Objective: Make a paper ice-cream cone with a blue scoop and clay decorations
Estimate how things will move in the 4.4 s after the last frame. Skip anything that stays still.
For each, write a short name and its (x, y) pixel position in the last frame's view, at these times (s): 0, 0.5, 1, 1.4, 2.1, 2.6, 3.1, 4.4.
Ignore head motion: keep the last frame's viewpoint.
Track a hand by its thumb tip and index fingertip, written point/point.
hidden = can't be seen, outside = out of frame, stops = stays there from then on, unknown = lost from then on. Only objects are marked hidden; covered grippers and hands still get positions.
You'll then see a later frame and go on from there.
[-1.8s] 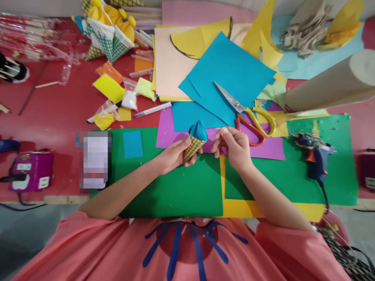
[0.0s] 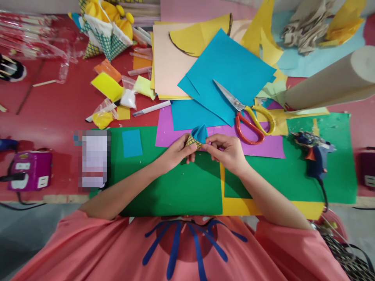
paper ice-cream cone with blue scoop: (197, 138) (191, 136) (194, 137) (194, 137) (191, 143) (191, 142) (194, 145) (192, 145)
left hand: (200, 143)/(197, 144) (192, 138)/(193, 142) (199, 144)/(196, 137) (199, 145)/(197, 138) (196, 158)/(189, 132) (196, 155)/(187, 131) (197, 158)/(190, 134) (189, 150)/(189, 134)
right hand: (199, 146)/(202, 148) (206, 142)/(203, 139) (197, 148)/(199, 146) (197, 148)/(200, 147) (217, 132)/(213, 135) (204, 139)/(205, 149) (207, 144)/(206, 152) (206, 145)/(217, 145)

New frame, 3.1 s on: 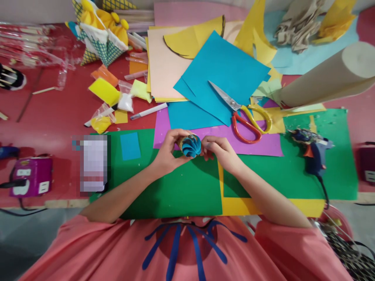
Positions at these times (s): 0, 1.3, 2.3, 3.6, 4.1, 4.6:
dark blue hot glue gun: (315, 148) (315, 148) (315, 148) (339, 152) (254, 148) (229, 155)
left hand: (194, 158)/(186, 136) (187, 151)/(186, 136) (188, 153)/(187, 138) (187, 150)/(190, 138) (190, 158)/(193, 144) (191, 158)/(193, 144)
right hand: (203, 145)/(202, 153) (203, 145)/(213, 145) (199, 153)/(192, 145) (311, 164)/(327, 160) (243, 163)/(248, 160) (224, 163)/(229, 167)

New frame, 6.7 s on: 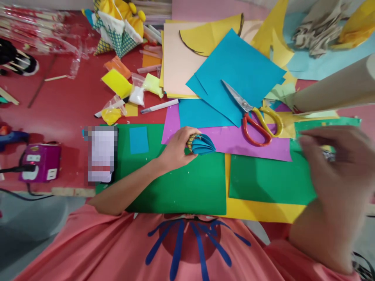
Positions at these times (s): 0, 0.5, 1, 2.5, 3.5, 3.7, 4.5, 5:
left hand: (194, 149)/(201, 135) (194, 149)/(199, 132) (195, 150)/(200, 134) (198, 155)/(201, 143) (195, 153)/(201, 137) stops

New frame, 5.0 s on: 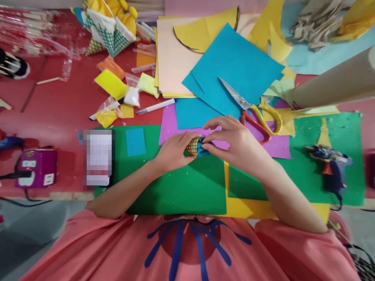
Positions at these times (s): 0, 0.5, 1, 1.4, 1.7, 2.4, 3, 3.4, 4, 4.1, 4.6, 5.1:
paper ice-cream cone with blue scoop: (198, 147) (197, 144) (195, 130) (196, 133) (195, 134) (194, 133) (188, 126) (194, 134) (195, 144) (196, 145) (201, 136) (201, 134)
left hand: (192, 152)/(199, 137) (196, 152)/(202, 132) (198, 143)/(192, 121) (197, 145)/(189, 124) (199, 149)/(192, 122) (196, 143)/(193, 120) (184, 135)/(187, 119) (190, 148)/(196, 120) (197, 157)/(201, 136) (198, 157)/(201, 137) (195, 154)/(198, 144) (197, 154)/(195, 136)
right hand: (203, 143)/(203, 144) (203, 140)/(202, 142) (210, 136)/(207, 137) (207, 136)/(206, 136) (204, 138)/(202, 138) (198, 143)/(200, 143) (211, 135)/(209, 136) (194, 156)/(199, 124) (196, 154)/(194, 136) (195, 154)/(193, 137) (200, 148)/(198, 131) (196, 148)/(199, 130)

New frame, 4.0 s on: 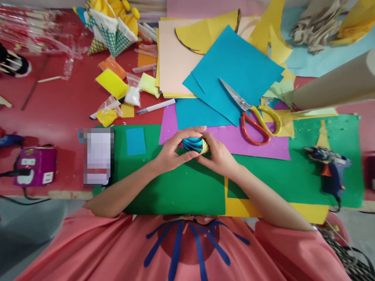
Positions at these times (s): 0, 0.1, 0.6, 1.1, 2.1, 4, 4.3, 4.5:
paper ice-cream cone with blue scoop: (195, 144) (196, 145) (201, 136) (201, 135) (193, 140) (190, 137) (189, 133) (189, 132)
dark blue hot glue gun: (331, 163) (331, 163) (331, 163) (331, 163) (331, 163) hidden (332, 158) (295, 152)
left hand: (197, 157)/(201, 136) (197, 157)/(202, 137) (195, 154)/(198, 144) (197, 154)/(195, 136) (200, 151)/(201, 129) (190, 132)/(195, 131) (187, 132)/(198, 122) (187, 130)/(198, 123)
right hand: (196, 154)/(194, 136) (195, 154)/(193, 137) (200, 148)/(198, 131) (196, 148)/(199, 131) (203, 144)/(202, 148) unknown

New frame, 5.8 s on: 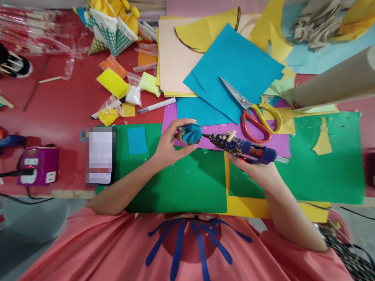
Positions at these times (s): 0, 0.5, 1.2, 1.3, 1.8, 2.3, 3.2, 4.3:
paper ice-cream cone with blue scoop: (190, 134) (189, 132) (193, 131) (194, 133) (197, 137) stops
dark blue hot glue gun: (243, 148) (246, 149) (325, 149) (329, 152) (325, 151) stops
left hand: (196, 147)/(193, 123) (196, 144)/(191, 120) (189, 133)/(198, 124) (189, 135)/(198, 124) (197, 138)/(201, 127) (199, 139)/(202, 128) (198, 134)/(202, 130) (199, 140)/(205, 127)
right hand: (226, 155)/(228, 154) (229, 154)/(231, 153) (316, 148)/(318, 149) (326, 151)/(325, 156) (264, 142)/(261, 142) (206, 136)/(206, 141) (203, 136)/(205, 143) (199, 137)/(203, 145)

